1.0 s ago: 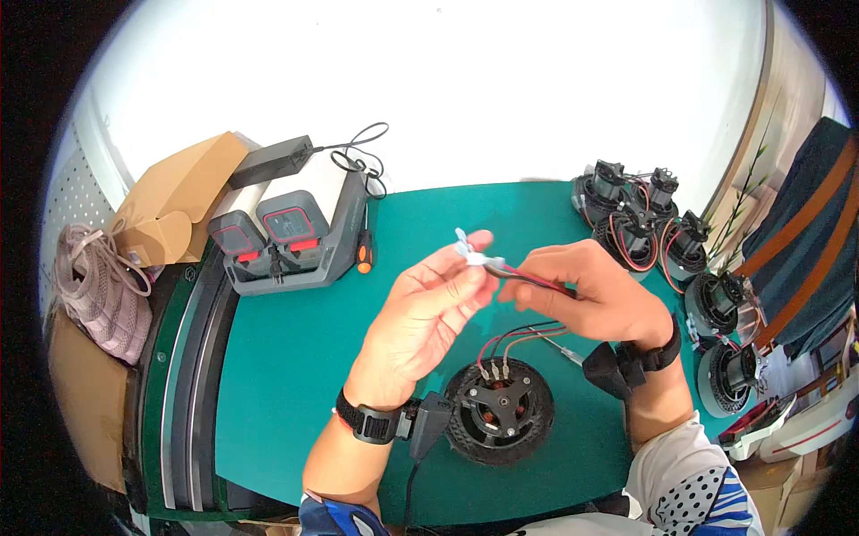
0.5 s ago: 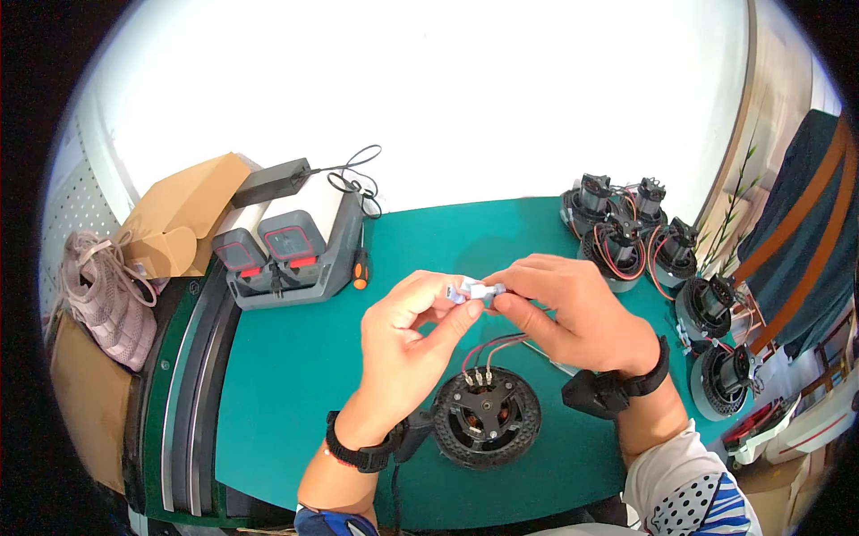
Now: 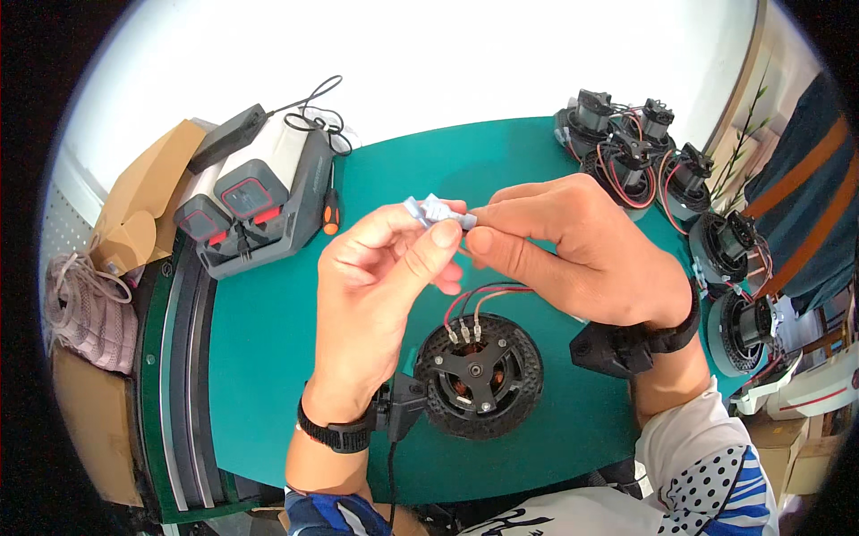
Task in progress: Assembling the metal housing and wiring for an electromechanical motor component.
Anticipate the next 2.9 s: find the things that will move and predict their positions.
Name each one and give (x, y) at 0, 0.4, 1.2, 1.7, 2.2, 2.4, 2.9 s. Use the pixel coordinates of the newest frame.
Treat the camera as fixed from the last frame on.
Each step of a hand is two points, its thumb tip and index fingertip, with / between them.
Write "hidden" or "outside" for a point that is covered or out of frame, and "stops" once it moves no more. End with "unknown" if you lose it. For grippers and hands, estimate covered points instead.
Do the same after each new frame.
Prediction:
round black motor assembly: (478, 375) (478, 375) (478, 375) (487, 358) (472, 321) (475, 320) (478, 329)
motor wire bundle with white connectors: (470, 225) (494, 265) (572, 242) (516, 242) (432, 206) (411, 212) (477, 219)
left hand: (448, 231)/(458, 215) (474, 275)/(479, 242) (467, 412)/(505, 286) (468, 375)/(472, 316) (478, 331)/(450, 273) (489, 331)/(449, 272) (456, 366)/(454, 267)
right hand: (491, 252)/(497, 263) (504, 273)/(498, 256) (528, 193)/(555, 168) (514, 258)/(513, 199) (497, 261)/(482, 202) (503, 292)/(481, 233) (506, 345)/(475, 279)

